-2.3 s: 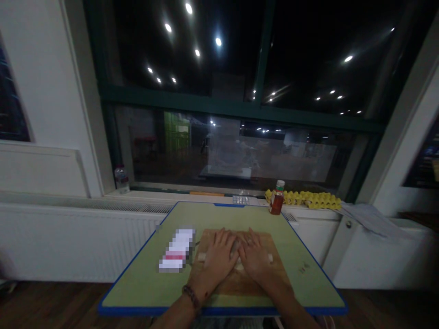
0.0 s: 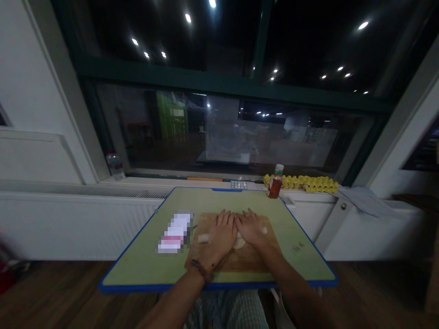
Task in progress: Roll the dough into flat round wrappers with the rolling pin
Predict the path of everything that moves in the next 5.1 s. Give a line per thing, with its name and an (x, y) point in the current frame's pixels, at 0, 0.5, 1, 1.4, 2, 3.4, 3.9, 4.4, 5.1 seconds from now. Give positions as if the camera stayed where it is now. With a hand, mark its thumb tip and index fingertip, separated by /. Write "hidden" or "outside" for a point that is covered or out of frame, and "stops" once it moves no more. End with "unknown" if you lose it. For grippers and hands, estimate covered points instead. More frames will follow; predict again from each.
wooden rolling pin: (233, 235) (232, 231) (233, 231) (232, 228) (241, 212) (243, 211) (249, 209) (254, 206) (252, 206)
flat round dough wrapper: (237, 241) (234, 239) (236, 240) (231, 236) (231, 236) (234, 231) (235, 222) (234, 229) (233, 238)
left hand: (234, 226)/(235, 217) (231, 219)/(232, 207) (233, 223)/(236, 213) (226, 215)/(225, 204) (215, 215)/(217, 201) (231, 239)/(238, 235) (233, 223)/(233, 225) unknown
right hand: (238, 221)/(235, 219) (232, 219)/(233, 213) (238, 222)/(234, 218) (238, 225)/(233, 221) (242, 216)/(243, 215) (246, 215)/(246, 213) (250, 212)/(249, 209) stops

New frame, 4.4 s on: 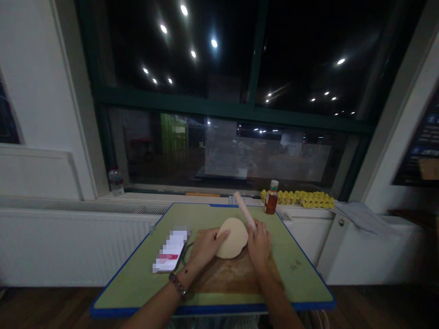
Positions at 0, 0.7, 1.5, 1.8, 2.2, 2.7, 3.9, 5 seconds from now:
wooden rolling pin: (250, 221) (248, 222) (248, 222) (249, 221) (247, 223) (244, 224) (242, 225) (238, 229)
flat round dough wrapper: (231, 245) (230, 255) (222, 243) (223, 245) (229, 252) (228, 252) (231, 256) (223, 249)
right hand: (252, 226)/(251, 223) (250, 227)/(249, 224) (251, 226)/(249, 223) (250, 227)/(249, 223) (248, 227)/(247, 224) (245, 228)/(244, 225) (244, 230)/(243, 227) (239, 233)/(238, 230)

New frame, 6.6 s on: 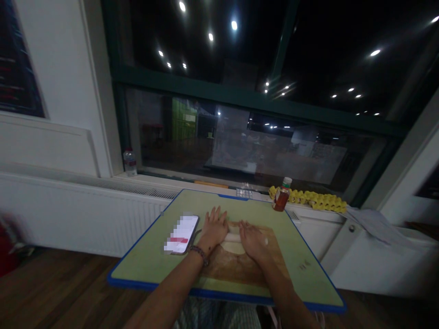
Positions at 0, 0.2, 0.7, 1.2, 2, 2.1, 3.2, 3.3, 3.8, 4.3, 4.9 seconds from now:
wooden rolling pin: (235, 238) (235, 242) (235, 233) (234, 232) stops
left hand: (225, 222)/(225, 213) (226, 233)/(230, 222) (224, 218)/(222, 206) (223, 218)/(221, 208) (225, 215)/(220, 212) (225, 216)/(221, 214) (223, 214)/(221, 216) (223, 214)/(220, 216) (223, 215)/(220, 219) (224, 217)/(220, 220) (227, 226)/(228, 225)
right hand: (242, 229)/(240, 223) (244, 240)/(239, 230) (234, 226)/(236, 219) unknown

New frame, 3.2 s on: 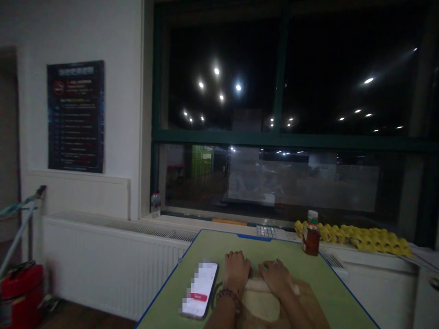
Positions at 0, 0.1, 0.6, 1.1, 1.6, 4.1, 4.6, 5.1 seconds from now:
wooden rolling pin: (261, 285) (260, 285) (260, 283) (258, 281) (259, 282) (261, 286) (263, 295) (262, 288)
left hand: (247, 259)/(244, 261) (246, 259)/(244, 262) (246, 261)/(243, 265) (248, 263)/(243, 267) (253, 275)/(253, 275) (259, 271)/(257, 261) (262, 282)/(260, 270) (261, 272)/(257, 265)
right hand: (263, 268)/(260, 267) (263, 264)/(262, 265) (267, 261)/(264, 266) (265, 262)/(266, 268) (266, 273)/(265, 272) (265, 273)/(262, 269) (269, 285)/(264, 274) (266, 277)/(262, 272)

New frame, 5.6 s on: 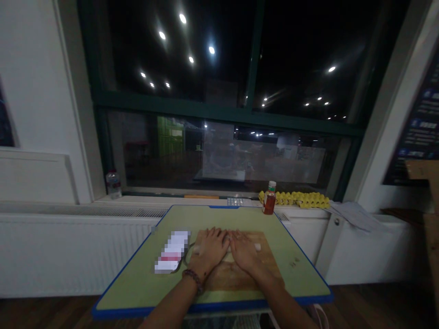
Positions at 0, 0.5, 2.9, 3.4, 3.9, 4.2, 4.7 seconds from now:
left hand: (227, 238)/(226, 233) (225, 233)/(224, 229) (225, 231)/(224, 224) (226, 243)/(228, 233) (223, 232)/(225, 223) (225, 246)/(230, 235) (223, 238)/(227, 227)
right hand: (232, 240)/(228, 233) (229, 236)/(227, 232) (224, 236)/(225, 229) (230, 244)/(227, 235) (223, 237)/(223, 231) (231, 248)/(225, 240) (229, 241)/(225, 235)

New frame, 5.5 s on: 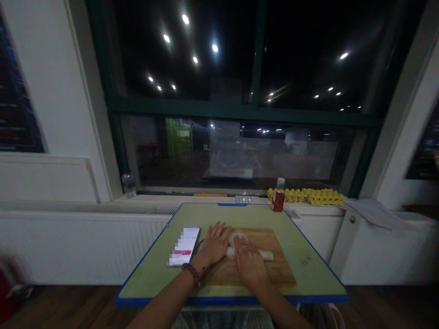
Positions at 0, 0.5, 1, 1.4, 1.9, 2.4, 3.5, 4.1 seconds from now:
wooden rolling pin: (238, 252) (237, 247) (238, 245) (238, 252) (238, 251) (238, 251) (236, 241) (236, 237)
left hand: (225, 240)/(231, 229) (226, 231)/(227, 220) (228, 231)/(227, 221) (232, 241)/(231, 231) (230, 239)/(232, 229) (228, 240)/(231, 229) (227, 223)/(225, 215) (226, 216)/(224, 214)
right hand: (237, 252)/(234, 239) (237, 241)/(233, 233) unknown

